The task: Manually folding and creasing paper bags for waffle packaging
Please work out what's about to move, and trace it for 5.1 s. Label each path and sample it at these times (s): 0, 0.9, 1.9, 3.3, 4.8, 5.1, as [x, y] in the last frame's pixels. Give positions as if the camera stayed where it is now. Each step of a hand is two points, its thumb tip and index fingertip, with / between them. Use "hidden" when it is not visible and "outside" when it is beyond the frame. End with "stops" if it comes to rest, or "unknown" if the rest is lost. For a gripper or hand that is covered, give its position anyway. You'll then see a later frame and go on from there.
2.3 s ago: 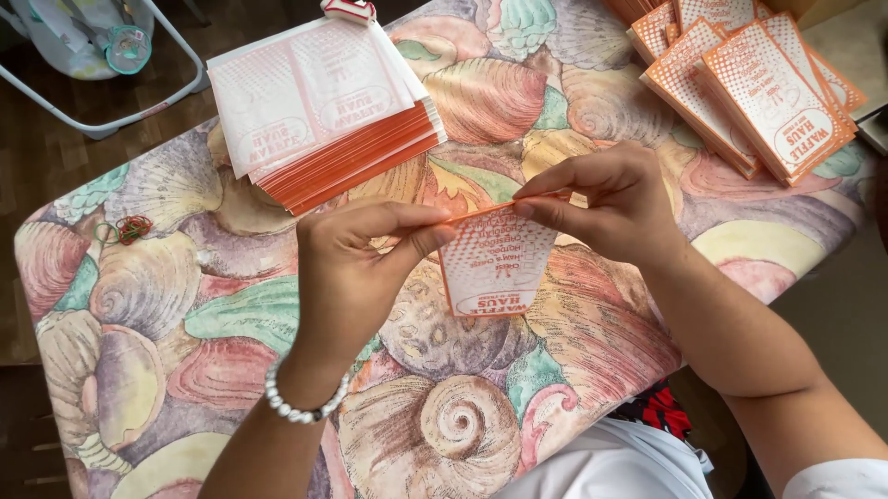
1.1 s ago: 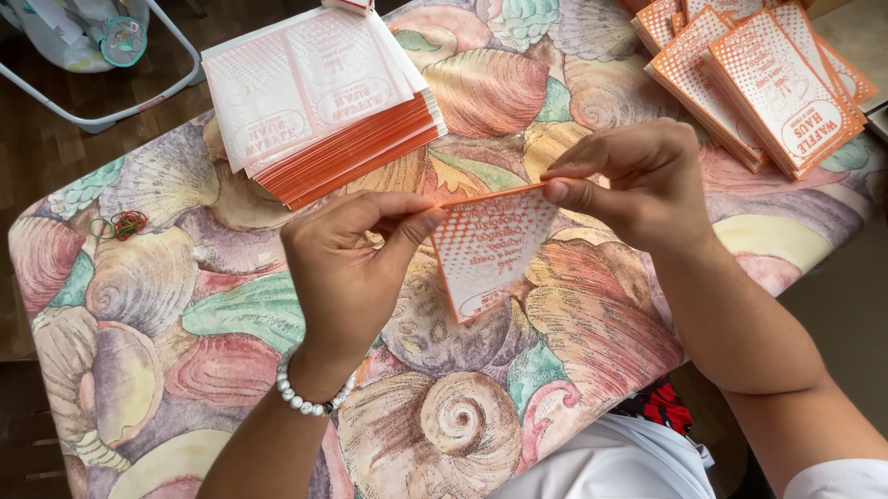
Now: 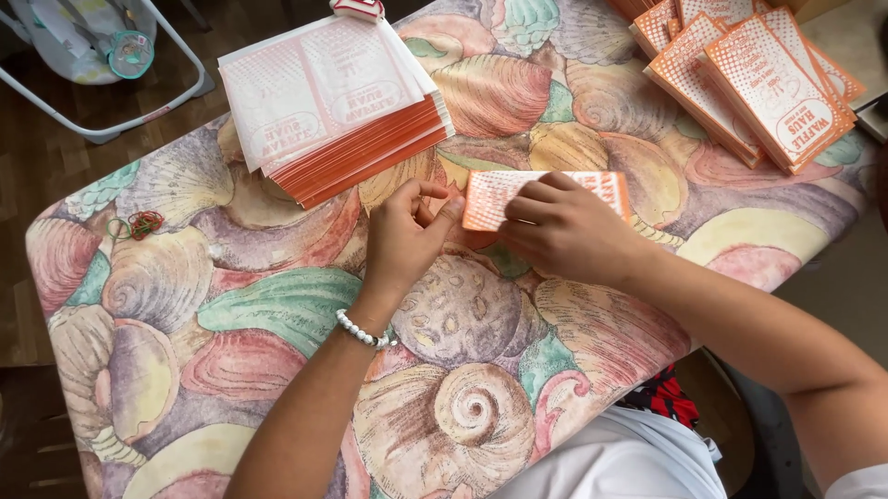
folded orange-and-white waffle bag: [545, 202] [559, 218] [566, 216] [568, 215] [566, 217] [561, 216]
left hand: [461, 204]/[448, 199] [501, 245]/[512, 206] [516, 255]/[522, 199] [516, 261]/[527, 198] [526, 265]/[525, 200] [510, 262]/[519, 201]
right hand: [496, 235]/[515, 237] [538, 266]/[530, 261] [565, 274]/[538, 263] [564, 216]/[546, 195] [612, 251]/[605, 229] [558, 209]/[537, 189]

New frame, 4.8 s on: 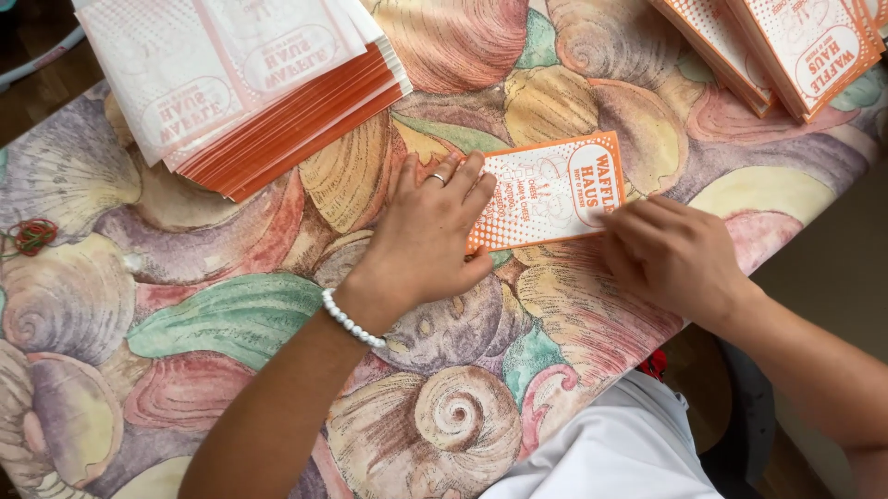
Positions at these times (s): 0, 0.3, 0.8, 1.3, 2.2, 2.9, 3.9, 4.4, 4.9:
folded orange-and-white waffle bag: [544, 193] [539, 192] [545, 191] [552, 209] [531, 247] outside [649, 19] stops
bunch of unfolded printed paper sheets: [222, 58] [222, 58] [222, 58] [222, 58] [222, 58] [222, 58] [220, 34] [220, 27] [206, 32]
left hand: [500, 254]/[496, 174] [481, 254]/[488, 178] [480, 169]/[481, 146] [534, 179]/[530, 175] [505, 239]/[491, 232] [255, 139]/[226, 98] [217, 142]/[203, 122] [201, 113]/[201, 113] [200, 117]/[148, 108]
right hand: [597, 235]/[588, 208] [534, 184]/[509, 160] [612, 164]/[594, 147] [563, 175]/[569, 134] [542, 225]/[584, 222] outside [243, 31]/[224, 50] [242, 117]/[229, 113] [215, 69]/[218, 61]

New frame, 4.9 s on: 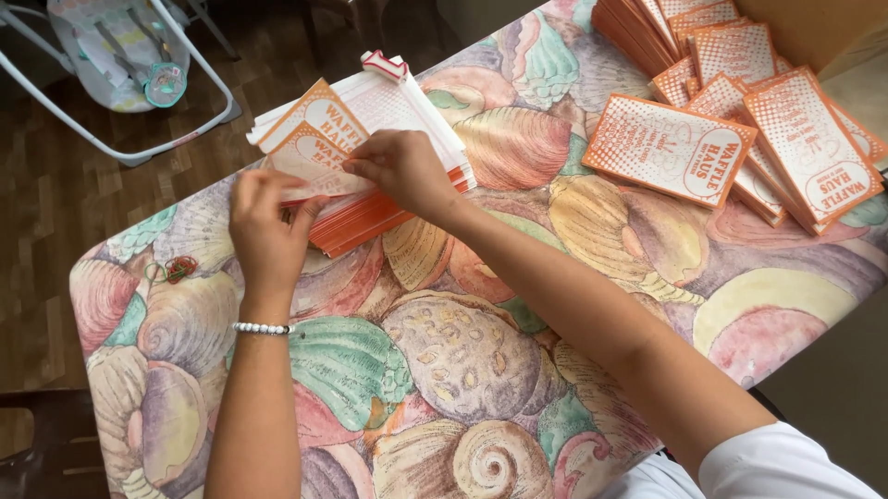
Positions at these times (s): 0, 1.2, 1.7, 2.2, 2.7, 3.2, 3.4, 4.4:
bunch of unfolded printed paper sheets: [340, 141] [328, 155] [318, 147] [485, 178] [494, 214] [495, 209] [492, 225] [485, 204]
left hand: [330, 197]/[298, 189] [303, 193]/[286, 168] [262, 186]/[270, 187] [380, 256]/[366, 196] [425, 230]/[423, 208] [412, 225]/[413, 208] [409, 230]/[409, 214] [401, 236]/[405, 226]
right hand: [347, 167]/[348, 161] [341, 157]/[329, 120] [394, 77]/[388, 75] [521, 177]/[533, 155] [557, 204]/[565, 161] [566, 204]/[577, 149] [558, 201]/[564, 163] [549, 218]/[559, 186]

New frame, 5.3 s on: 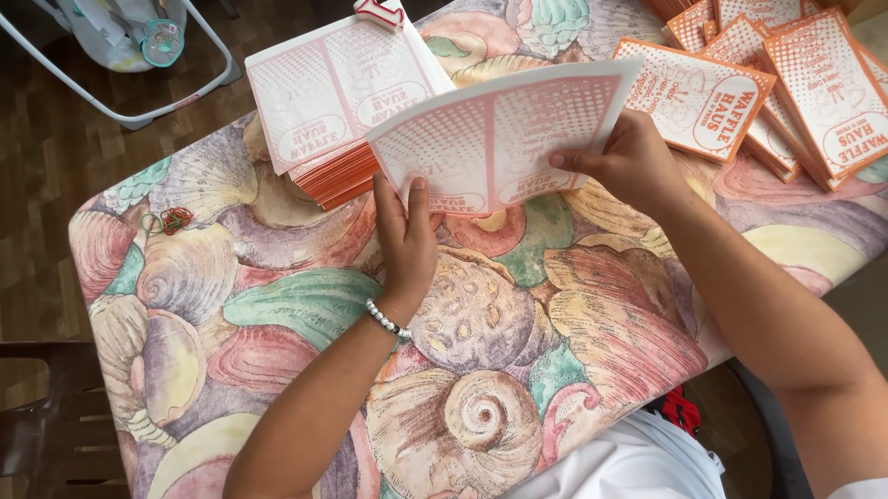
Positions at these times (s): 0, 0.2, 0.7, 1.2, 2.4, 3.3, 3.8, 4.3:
bunch of unfolded printed paper sheets: [493, 143] [495, 143] [464, 161] [573, 304] [557, 294] [484, 160] [493, 164] [484, 162]
left hand: [414, 185]/[409, 159] [415, 183]/[419, 165] [417, 185]/[424, 175] [464, 266]/[446, 223] [460, 248]/[463, 242] [395, 182]/[390, 166] [396, 193]/[407, 202] [392, 194]/[407, 204]
right hand: [554, 166]/[559, 135] [563, 161]/[593, 76] [460, 125]/[475, 111] [524, 229]/[519, 230] [513, 237]/[502, 224] [566, 171]/[571, 152] [559, 176]/[559, 160] [542, 163]/[603, 66]

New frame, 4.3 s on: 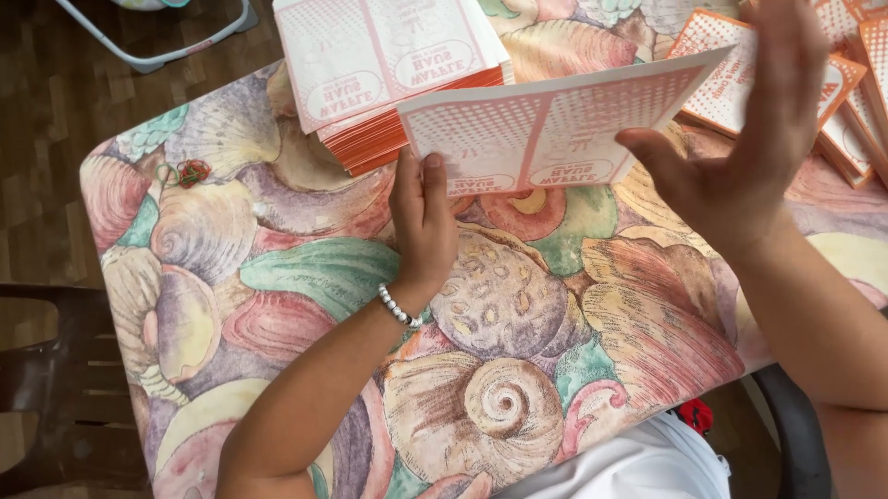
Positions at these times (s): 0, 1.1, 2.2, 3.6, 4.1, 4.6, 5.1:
bunch of unfolded printed paper sheets: [538, 134] [564, 294] [565, 295] [568, 300] stops
left hand: [433, 162]/[446, 174] [469, 227]/[474, 220] [483, 233]/[473, 240] [475, 244]/[473, 238] [490, 273]/[508, 231] [491, 258]/[528, 225] [509, 266]/[531, 227]
right hand: [617, 141]/[719, 29] [542, 216]/[530, 212] [562, 249]/[529, 226] [562, 247]/[517, 227] [550, 245]/[548, 236] [585, 238]/[577, 232] [605, 235]/[594, 224]

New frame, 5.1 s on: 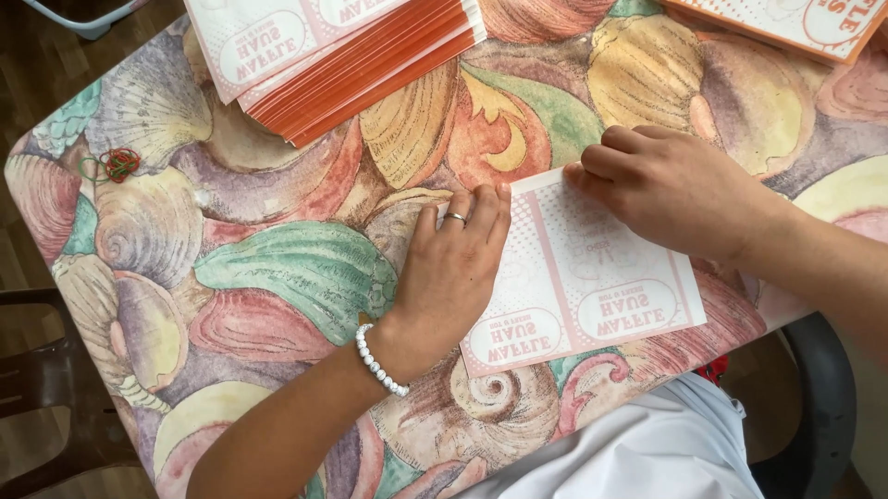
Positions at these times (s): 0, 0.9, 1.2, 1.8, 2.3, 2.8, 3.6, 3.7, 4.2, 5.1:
bunch of unfolded printed paper sheets: [558, 269] [558, 266] [554, 267] [551, 266] [548, 270] [547, 264] [657, 158] [610, 160] [526, 214] [523, 283]
left hand: [480, 234]/[502, 185] [492, 225]/[545, 170] [503, 223]/[557, 170] [509, 220]/[558, 174] [463, 236]/[488, 198] [537, 224]/[517, 179] [524, 184]/[519, 174] [497, 183]/[499, 163] [494, 203]/[506, 198] [442, 260]/[422, 208]
right hand: [593, 185]/[579, 172] [642, 178]/[588, 159] [630, 180]/[591, 157] [631, 175]/[600, 166] [561, 197]/[554, 197] [637, 166]/[634, 169] outside outside [415, 104]/[429, 115] [435, 191]/[431, 185]

